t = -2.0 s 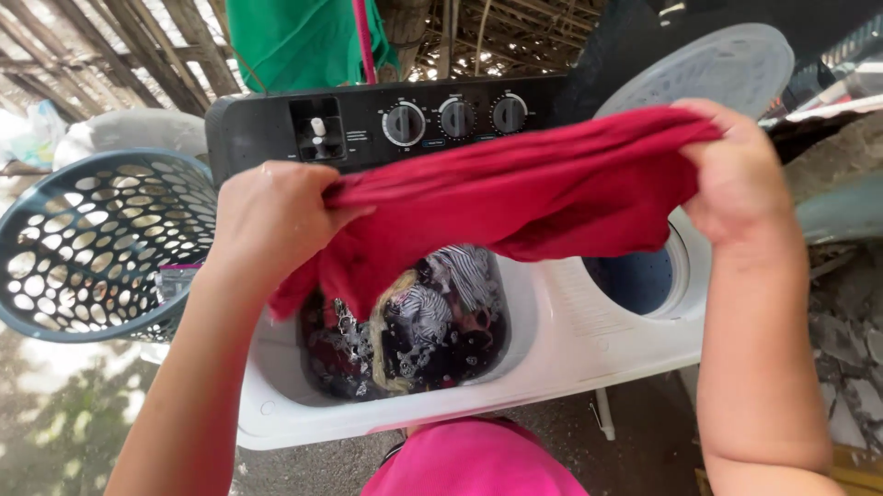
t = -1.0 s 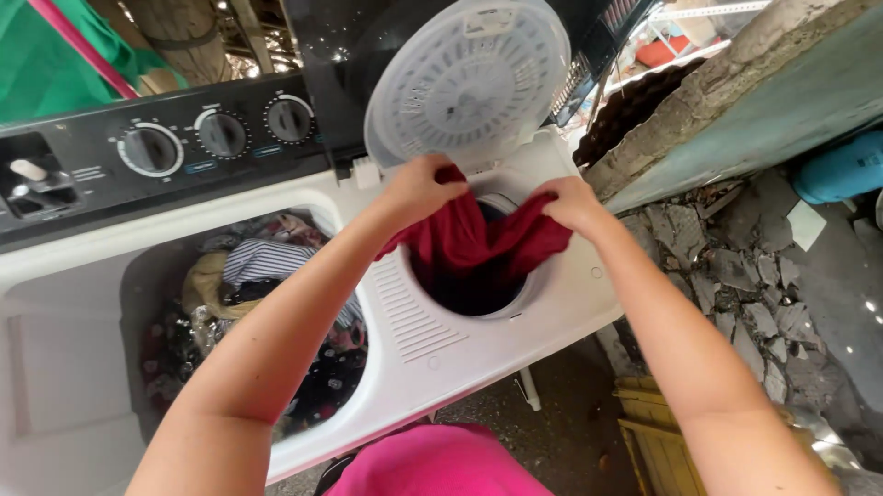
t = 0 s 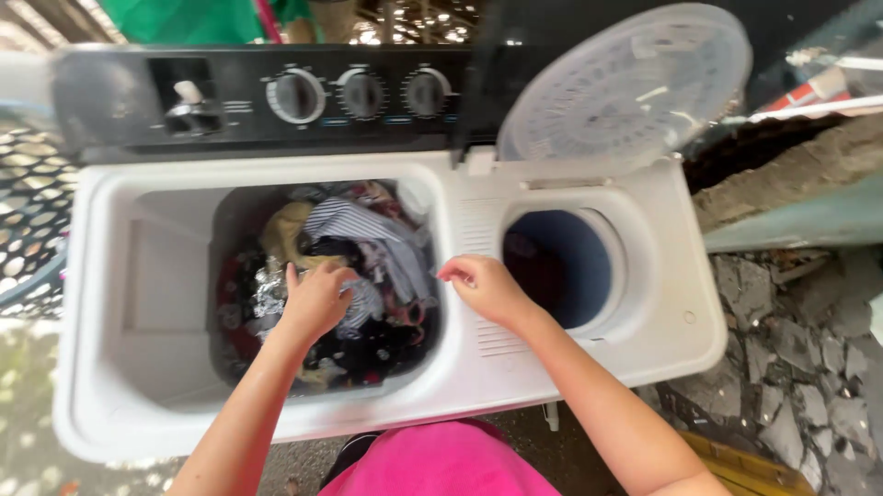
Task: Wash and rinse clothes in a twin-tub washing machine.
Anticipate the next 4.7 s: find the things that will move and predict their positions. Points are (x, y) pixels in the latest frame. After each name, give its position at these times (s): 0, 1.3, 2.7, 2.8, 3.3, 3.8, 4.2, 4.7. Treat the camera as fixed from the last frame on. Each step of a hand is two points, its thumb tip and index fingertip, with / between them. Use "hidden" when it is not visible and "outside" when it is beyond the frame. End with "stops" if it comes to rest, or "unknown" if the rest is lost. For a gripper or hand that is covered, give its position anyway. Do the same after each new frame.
black garment: (337, 252) (337, 252) hidden hidden hidden (337, 328) (308, 268) (247, 243)
black-and-white striped garment: (366, 255) (352, 275) (378, 344) (355, 346) (370, 355) (424, 323) (364, 324) (381, 291)
tan garment: (290, 241) (290, 241) (231, 272) (243, 275) (287, 309) (338, 304) (306, 312) (306, 312)
left hand: (350, 293)/(353, 279) (306, 359)/(308, 354) (199, 270)/(213, 284) (235, 272)/(250, 289) (334, 320)/(333, 325) (313, 292)/(317, 293) (287, 222)/(290, 232) (72, 181)/(118, 189)
right hand: (452, 278)/(441, 273) (351, 328)/(361, 327) (484, 364)/(466, 348) (444, 358)/(425, 343) (444, 364)/(426, 349) (516, 319)/(501, 297) (366, 312)/(373, 291) (341, 287)/(341, 244)

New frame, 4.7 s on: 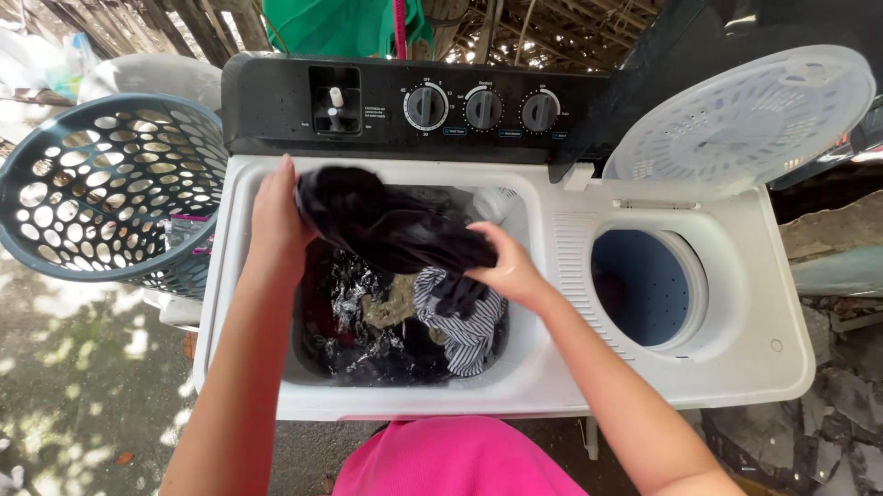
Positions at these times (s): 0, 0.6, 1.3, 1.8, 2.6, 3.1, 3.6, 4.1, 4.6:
black garment: (390, 227) (458, 236) (421, 263) (427, 298) (683, 236) (693, 260) (719, 261) (721, 231) (637, 282)
left hand: (281, 160)/(305, 171) (421, 261)/(420, 224) (386, 227)/(404, 222) (427, 279)/(428, 277) (630, 251)/(639, 193) (745, 240)/(738, 232) (718, 225)/(708, 212) (731, 183)/(735, 166) (600, 295)/(604, 281)
right hand: (464, 274)/(465, 235) (535, 221)/(503, 203) (429, 290)/(442, 274) (404, 347)/(394, 344) (790, 209)/(807, 185) (731, 254)/(725, 241) (782, 248)/(780, 234) (830, 189)/(820, 176) (667, 320)/(657, 311)

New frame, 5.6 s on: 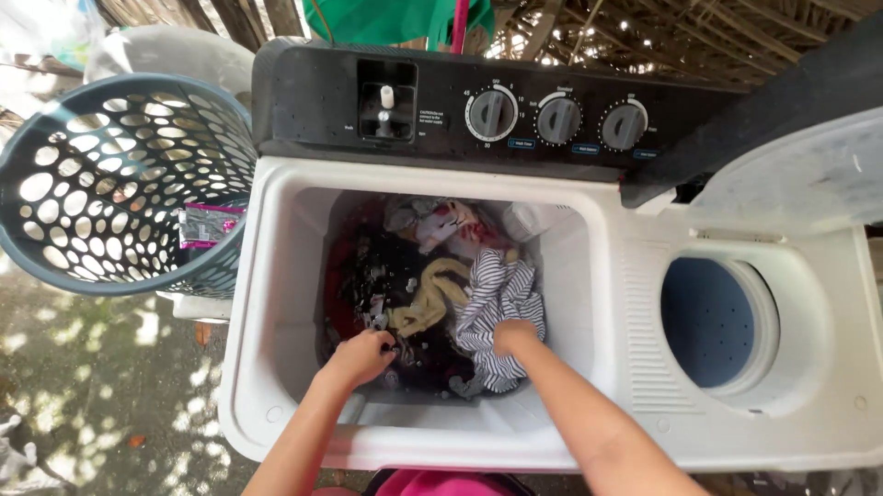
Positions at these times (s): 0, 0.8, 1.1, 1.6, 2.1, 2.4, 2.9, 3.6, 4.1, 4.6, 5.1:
black-and-white striped garment: (497, 314) (645, 318) (657, 279) (484, 290) (483, 297) (506, 307) (546, 293) (538, 321) (707, 190) (560, 288) (591, 268)
left hand: (392, 355)/(390, 343) (501, 350)/(510, 287) (483, 300)/(485, 279) (486, 243)/(492, 198) (475, 297)/(501, 254) (424, 400)/(417, 374) (487, 260)/(490, 260) (629, 299)/(637, 262) (536, 320)/(483, 231) (471, 236)/(471, 206) (673, 263)/(655, 225)
right hand: (502, 353)/(507, 341) (790, 365)/(760, 328) (861, 302)/outside (540, 313)/(533, 291) (510, 279)/(508, 281) (583, 254)/(562, 252) (627, 247)/(586, 236) (540, 263)/(536, 234) outside (647, 290)/(672, 236) (504, 314)/(536, 278)

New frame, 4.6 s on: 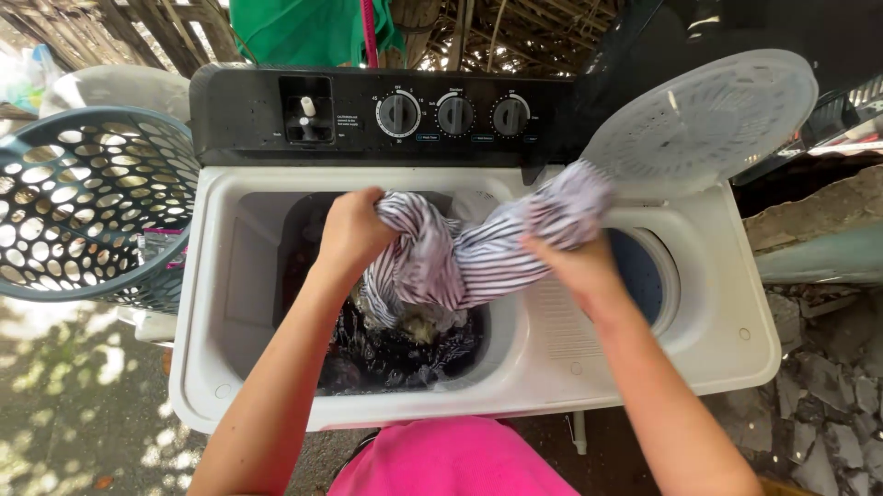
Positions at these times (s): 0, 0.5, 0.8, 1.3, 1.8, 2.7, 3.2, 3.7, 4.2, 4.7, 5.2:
black-and-white striped garment: (462, 255) (484, 235) (366, 226) (440, 264) (449, 262) (408, 296) (423, 304) (417, 298) (423, 260) (455, 264) (698, 227)
left hand: (382, 217)/(381, 193) (485, 189)/(474, 165) (269, 168)/(266, 149) (420, 319)/(383, 192) (474, 274)/(487, 210) (423, 249)/(432, 253) (450, 268)/(436, 272) (433, 254)/(419, 256) (356, 206)/(391, 229) (428, 245)/(421, 209) (687, 212)/(696, 167)
right hand: (524, 244)/(544, 202) (433, 295)/(462, 264) (429, 276)/(431, 244) (451, 266)/(443, 226) (460, 232)/(437, 213) (400, 324)/(397, 299) (381, 365)/(374, 361) (385, 351)/(376, 346) (471, 255)/(470, 244) (535, 263)/(497, 264) (736, 276)/(762, 249)

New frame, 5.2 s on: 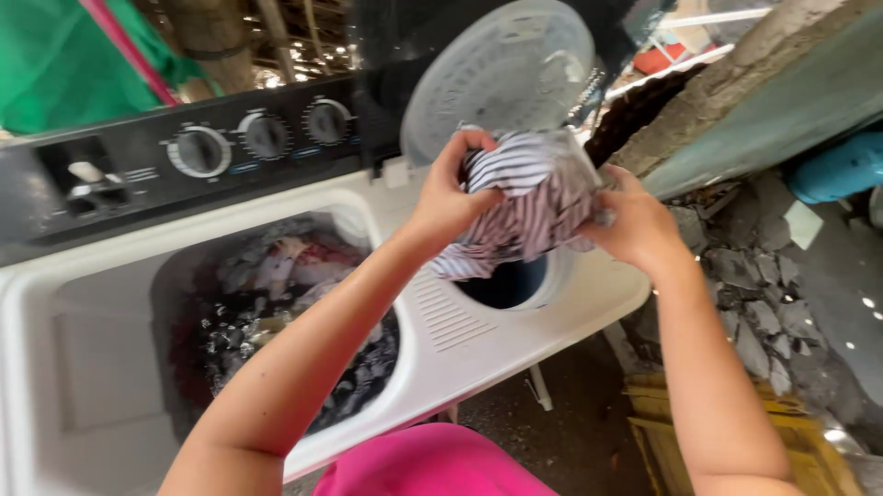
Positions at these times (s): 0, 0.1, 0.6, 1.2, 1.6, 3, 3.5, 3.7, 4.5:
black-and-white striped garment: (524, 204) (532, 208) (536, 231) (528, 179) (502, 274) (486, 274) stops
tan garment: (273, 328) (273, 328) (273, 328) (273, 328) (273, 328) (273, 328) (273, 328) (295, 352) (271, 321)
left hand: (498, 197)/(491, 152) (511, 201)/(512, 164) (513, 206)/(513, 185) (463, 188)/(462, 165) (469, 250)/(486, 242) (261, 395)/(272, 375) (277, 419)/(285, 403) (279, 423)/(287, 407) (321, 379)/(309, 335)
right hand: (581, 235)/(597, 203) (577, 250)/(594, 167) (550, 194)/(548, 176) (604, 161)/(596, 137) (546, 261)/(528, 252) (342, 347)/(338, 344) (310, 384)/(297, 329) (331, 403)/(325, 366) (209, 330)/(200, 312)

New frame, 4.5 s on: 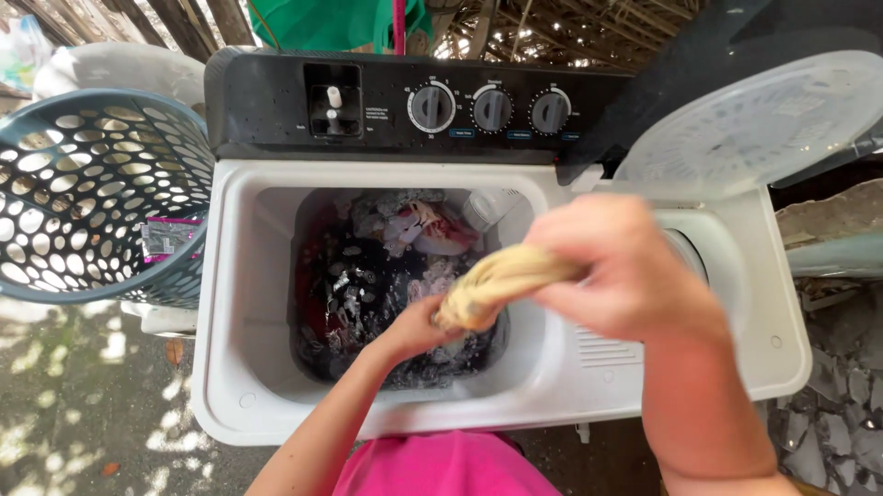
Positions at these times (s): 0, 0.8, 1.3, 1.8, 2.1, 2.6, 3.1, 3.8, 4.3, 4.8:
tan garment: (497, 282) (528, 195) (466, 246) (436, 271) (440, 294) (423, 323) (444, 260) (676, 236) (702, 257) (728, 243)
left hand: (463, 338)/(454, 293) (441, 257)/(434, 224) (447, 224)/(452, 205) (433, 225)/(450, 230) (459, 282)/(451, 282) (443, 298)/(429, 298) (406, 220)/(420, 213) (669, 233)/(672, 187) (683, 217)/(683, 196) (780, 193)/(765, 196)
right hand: (538, 290)/(539, 273) (640, 166)/(617, 143) (493, 231)/(453, 227) (447, 301)/(443, 279) (436, 358)/(435, 356) (426, 380)/(429, 379) (502, 266)/(469, 268) (711, 255)/(741, 220) (760, 272)/(758, 260) (738, 292)/(747, 257)

